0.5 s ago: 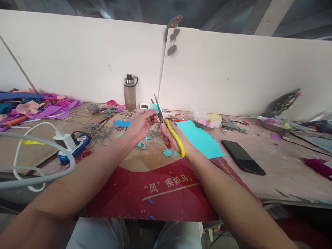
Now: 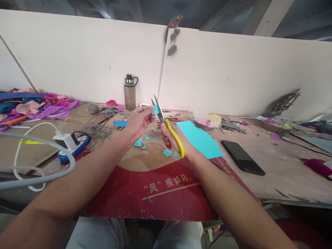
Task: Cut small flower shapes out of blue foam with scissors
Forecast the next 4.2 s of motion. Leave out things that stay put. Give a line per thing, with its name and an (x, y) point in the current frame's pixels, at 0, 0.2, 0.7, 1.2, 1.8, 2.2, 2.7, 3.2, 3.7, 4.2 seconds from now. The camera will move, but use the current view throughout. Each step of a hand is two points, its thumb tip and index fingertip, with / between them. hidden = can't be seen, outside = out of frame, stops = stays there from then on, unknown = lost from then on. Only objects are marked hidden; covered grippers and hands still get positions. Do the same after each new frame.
scissors with yellow and red handles: (163, 122) (163, 121) (165, 120) (165, 120) (172, 118) (179, 118) (180, 117) (179, 120) (175, 118) (171, 121)
small blue foam flower: (155, 109) (156, 109) (157, 109) (157, 109) (157, 112) (162, 122) (165, 125) (168, 150) (167, 153) (167, 153)
left hand: (157, 106)/(150, 110) (158, 107)/(150, 111) (160, 110)/(152, 112) (161, 114)/(155, 111) (162, 114)/(156, 114) (160, 120)/(162, 118) (167, 122)/(161, 127) (172, 149)/(165, 151) (152, 125)/(150, 128) (133, 144)/(137, 137)
right hand: (158, 123)/(162, 130) (159, 122)/(162, 129) (160, 120)/(164, 129) (160, 119)/(164, 128) (166, 113)/(166, 122) (163, 120)/(170, 115) (168, 114)/(173, 117) (166, 117)/(174, 119) (165, 115)/(170, 121) (161, 123)/(166, 123)

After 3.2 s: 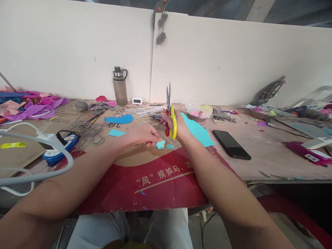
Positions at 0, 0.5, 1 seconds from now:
scissors with yellow and red handles: (170, 113) (165, 111) (162, 115)
left hand: (164, 142)/(157, 145) (144, 120)/(141, 123) (125, 140)/(129, 133)
right hand: (156, 110)/(165, 112) (154, 109)/(160, 115) (152, 117)/(157, 117)

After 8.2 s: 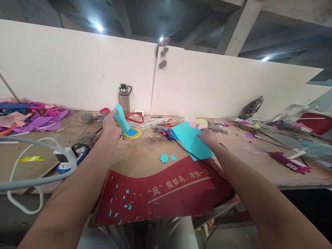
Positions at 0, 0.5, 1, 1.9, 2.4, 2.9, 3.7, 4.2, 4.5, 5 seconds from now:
scissors with yellow and red handles: (127, 124) (127, 124) (127, 124) (174, 121) (175, 123) (169, 127) (156, 133) stops
blue foam strip: (121, 118) (127, 122) (132, 124) (145, 129) (154, 130) (138, 118) (140, 121) (140, 121) (140, 122) (138, 125)
left hand: (117, 109)/(115, 110) (123, 111)/(123, 113) (131, 112)/(130, 113) (153, 116)/(148, 118) (160, 128)/(157, 129) (143, 117)/(139, 119) (147, 120)/(142, 122) (146, 120)/(142, 122) (147, 121)/(142, 122) (147, 122)/(140, 124)

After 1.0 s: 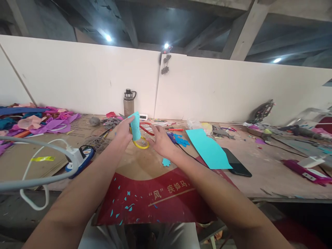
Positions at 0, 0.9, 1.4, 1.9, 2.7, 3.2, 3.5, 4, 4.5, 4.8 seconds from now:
scissors with yellow and red handles: (142, 134) (174, 124) (175, 126) (169, 129) (157, 135) (157, 134) (157, 135) (157, 136) (157, 138) (162, 133)
blue foam strip: (135, 127) (148, 132) (156, 133) (141, 122) (143, 125) (143, 125) (143, 125) (141, 129) (136, 141) (139, 169)
small square blue foam piece: hidden hidden hidden hidden hidden hidden hidden (151, 121) (148, 146) (148, 146)
left hand: (135, 116)/(134, 117) (155, 120)/(151, 122) (162, 132)/(160, 133) (146, 121)/(142, 123) (150, 124)/(145, 125) (149, 124)/(145, 126) (149, 124)/(145, 125) (149, 126)/(143, 127) (146, 144)/(141, 144) (147, 153)/(146, 151)
right hand: (147, 138)/(148, 126) (162, 126)/(166, 123) (163, 127)/(168, 124) unknown

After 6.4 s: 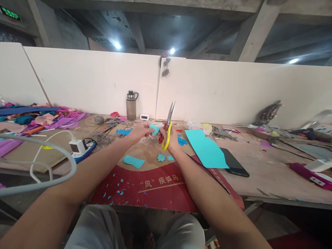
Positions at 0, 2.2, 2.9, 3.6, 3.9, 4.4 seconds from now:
scissors with yellow and red handles: (168, 126) hidden (168, 134) (166, 136) (169, 133) (158, 129)
small square blue foam piece: (154, 129) (132, 122) (136, 123) (138, 123) (140, 124) (143, 120)
left hand: (156, 130)/(154, 130) (136, 122)/(132, 123) (140, 122)/(133, 125) (143, 122)/(136, 125) (144, 122)/(138, 125) (147, 118)/(143, 120)

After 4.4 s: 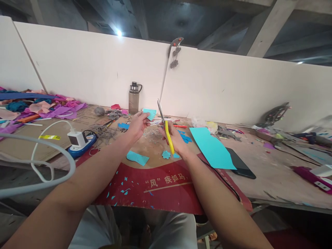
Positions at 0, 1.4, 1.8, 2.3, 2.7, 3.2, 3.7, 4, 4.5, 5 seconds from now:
left hand: (153, 112)/(148, 114) (157, 114)/(151, 116) (156, 115)/(151, 116) (156, 115)/(152, 116) (157, 115)/(152, 116) (156, 113)/(151, 115) (158, 112)/(151, 115) (161, 111)/(154, 113) (160, 112)/(156, 113) (158, 113)/(153, 114)
right hand: (156, 127)/(159, 126) (156, 125)/(159, 132) (156, 125)/(159, 131) (156, 125)/(159, 131) (157, 125)/(160, 131) (156, 124)/(160, 132) (156, 125)/(161, 131) (159, 122)/(164, 130) (159, 123)/(163, 130) (157, 126)/(161, 133)

